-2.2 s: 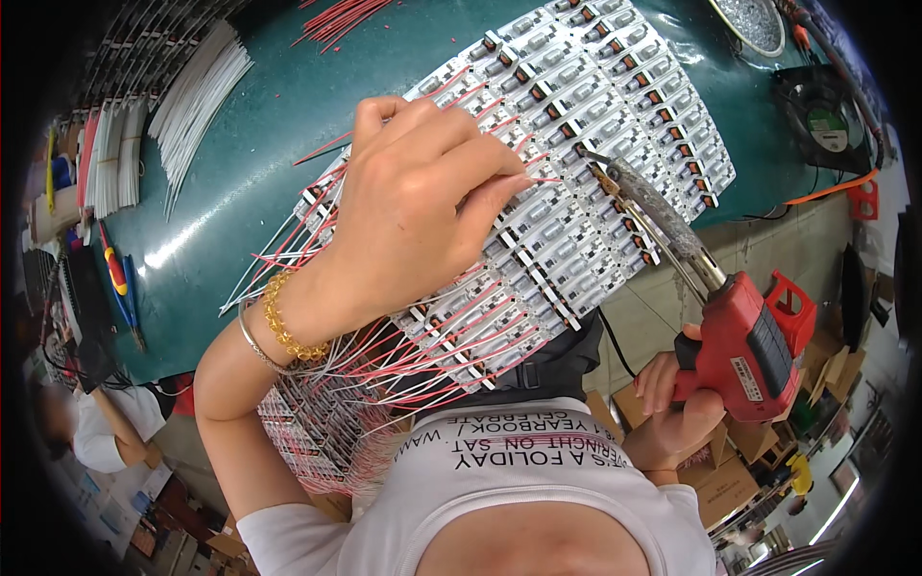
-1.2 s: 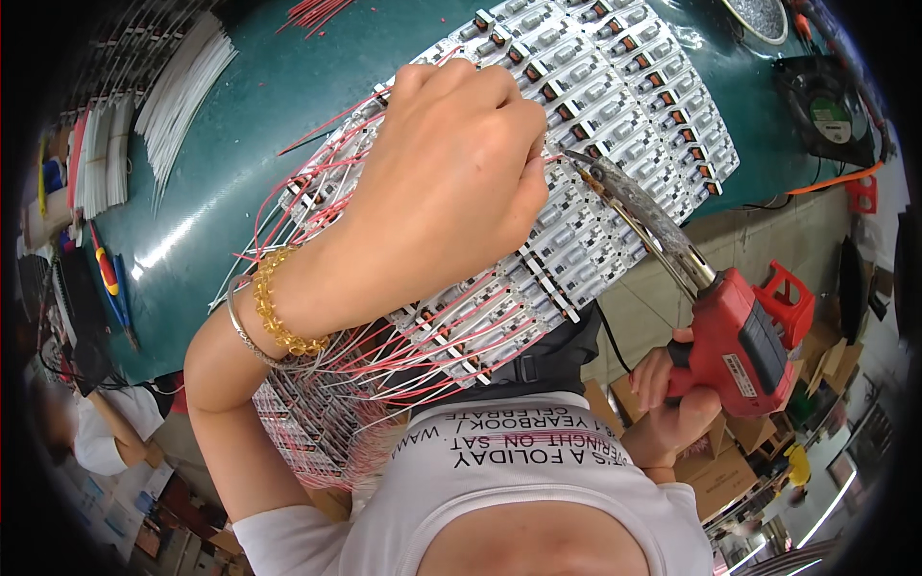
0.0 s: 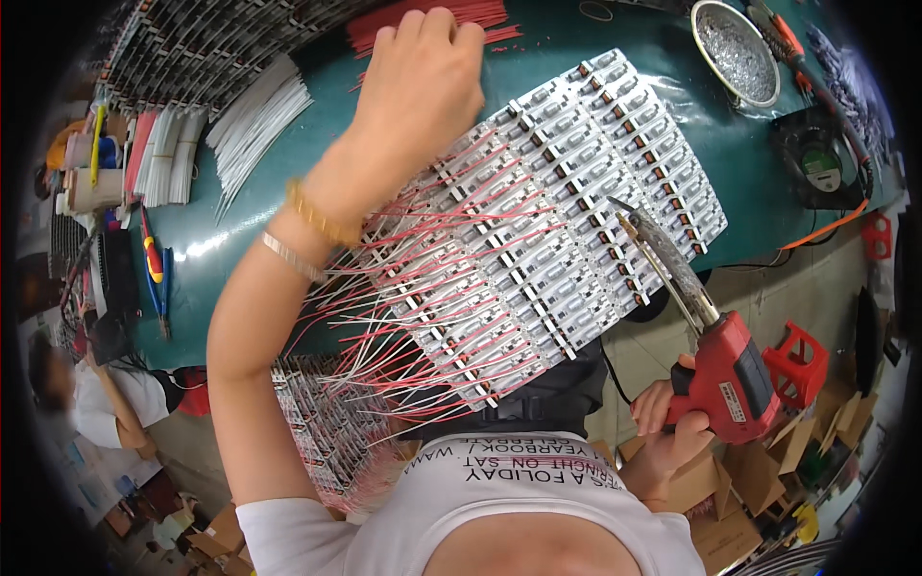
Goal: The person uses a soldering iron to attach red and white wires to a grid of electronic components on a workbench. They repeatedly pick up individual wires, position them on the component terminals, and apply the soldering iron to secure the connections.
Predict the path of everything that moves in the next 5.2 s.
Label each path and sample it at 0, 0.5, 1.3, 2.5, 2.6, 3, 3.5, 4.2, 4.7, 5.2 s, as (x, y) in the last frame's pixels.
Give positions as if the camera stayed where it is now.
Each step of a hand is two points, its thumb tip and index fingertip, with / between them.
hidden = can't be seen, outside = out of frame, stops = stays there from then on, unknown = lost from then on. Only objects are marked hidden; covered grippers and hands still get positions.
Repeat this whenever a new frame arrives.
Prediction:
red soldering gun: (717, 346) (762, 322) (727, 310) (716, 377) (711, 372) (710, 367) (713, 377) (717, 379) (712, 387) (718, 391)
bunch of red wires: hidden (467, 11) (446, 27) (419, 238) (416, 240) (418, 240) (416, 241) (426, 256) stops
left hand: (469, 76)/(471, 53) (430, 44)/(434, 29) (438, 14)/(427, 8) (556, 242)/(550, 239) (553, 241)/(550, 239) (549, 242)/(550, 240) (550, 242)/(548, 238) (563, 260)/(559, 259) (564, 255)/(558, 256) (563, 264)/(564, 263)
right hand: (705, 429)/(684, 348) (766, 370)/(727, 340) (744, 349)/(712, 345) (706, 463)/(674, 369) (702, 459)/(668, 374) (699, 454)/(664, 388) (692, 462)/(669, 373) (703, 461)/(673, 385) (683, 461)/(671, 391) (696, 471)/(678, 379)

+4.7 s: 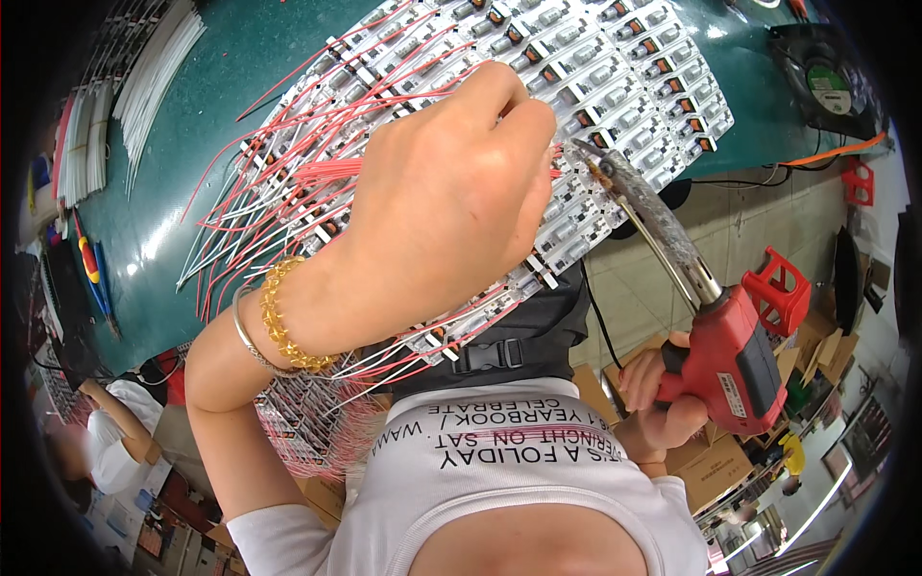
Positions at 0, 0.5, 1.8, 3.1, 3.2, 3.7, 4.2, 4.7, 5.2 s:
red soldering gun: (723, 323) (732, 329) (718, 327) (712, 345) (724, 349) (734, 348) (719, 348) stops
bunch of red wires: (334, 170) (338, 174) (355, 191) (373, 202) (372, 200) (371, 210) (388, 224) stops
left hand: (529, 150)/(520, 151) (528, 163)/(530, 160) (543, 173)/(538, 179) (551, 193)/(552, 199) (552, 192)/(552, 198) (560, 206)/(567, 202) (565, 206)/(566, 210) stops
right hand: (695, 416)/(672, 324) (712, 430)/(681, 310) (705, 416)/(670, 339) (697, 429)/(674, 345) (703, 436)/(682, 342) (715, 437)/(690, 334) (701, 428)/(673, 357) (702, 435)/(684, 343) (700, 435)/(686, 339)

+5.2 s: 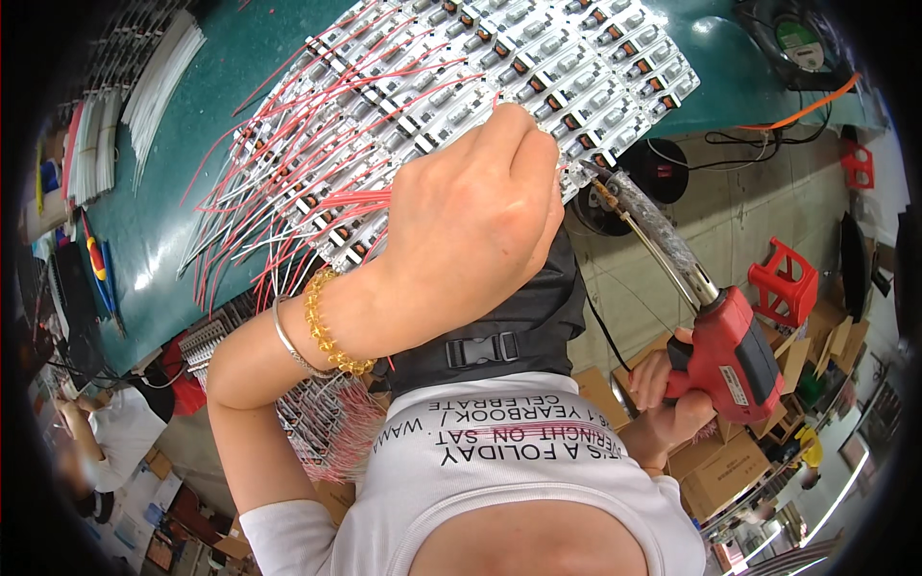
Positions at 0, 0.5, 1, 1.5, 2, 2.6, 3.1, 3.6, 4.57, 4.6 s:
red soldering gun: (722, 323) (737, 330) (715, 328) (713, 333) (743, 285) (770, 220) (809, 176) (753, 115) (765, 107) (766, 103)
bunch of red wires: (363, 200) (378, 210) (381, 216) (380, 213) (372, 230) hidden hidden hidden hidden hidden
bunch of white wires: hidden hidden hidden hidden hidden hidden (173, 54) (217, 9) (261, 28) (283, 22)
left hand: (539, 176)/(533, 178) (554, 197)/(547, 190) (553, 194)/(551, 193) (543, 194)/(543, 192) (531, 201)/(523, 190) (258, 0)/outside (164, 66)/(161, 71) (204, 24)/(205, 29) (243, 22)/(235, 29) (266, 14)/(258, 24)
right hand: (704, 412)/(683, 314) (721, 417)/(691, 320) (704, 412)/(673, 345) (694, 417)/(674, 328) (730, 368)/(697, 277) (767, 295)/(733, 217) (791, 284)/(777, 165) (765, 247)/(709, 122) (785, 242)/(702, 121) (784, 242)/(697, 117)

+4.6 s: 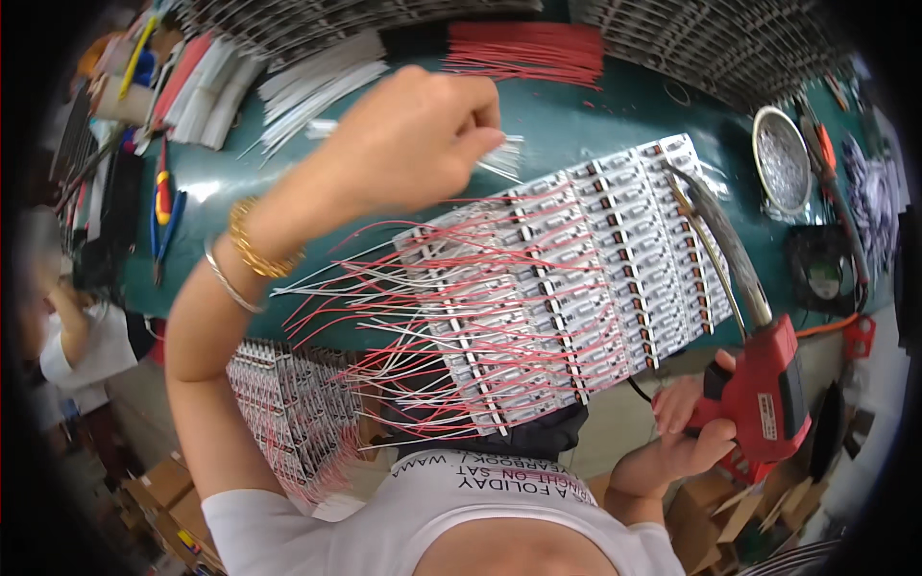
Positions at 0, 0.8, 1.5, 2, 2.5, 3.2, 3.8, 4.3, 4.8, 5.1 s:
red soldering gun: (761, 357) (706, 297) (706, 300) (706, 309) (708, 314) (724, 329) (702, 323) (707, 327) (721, 350) (702, 340)
bunch of white wires: (493, 150) (527, 193) (530, 192) (531, 193) (530, 193) (526, 193) (423, 180) (421, 180) (426, 193) (427, 195)
left hand: (484, 132)/(468, 131) (550, 179)/(532, 177) (550, 178)/(530, 179) (550, 177)/(531, 180) (550, 178)/(530, 180) (552, 184)/(543, 179) (551, 189)/(543, 188) (547, 190)/(544, 189) (557, 210)/(553, 208) (555, 207)/(553, 209)
right hand: (732, 440)/(718, 344) (703, 374)/(677, 334) (699, 376)/(676, 331) (673, 390)/(680, 339) (665, 400)/(685, 334) (704, 406)/(690, 337) (688, 399)/(670, 352) (691, 406)/(678, 342) (699, 425)/(683, 357) (684, 419)/(671, 360)

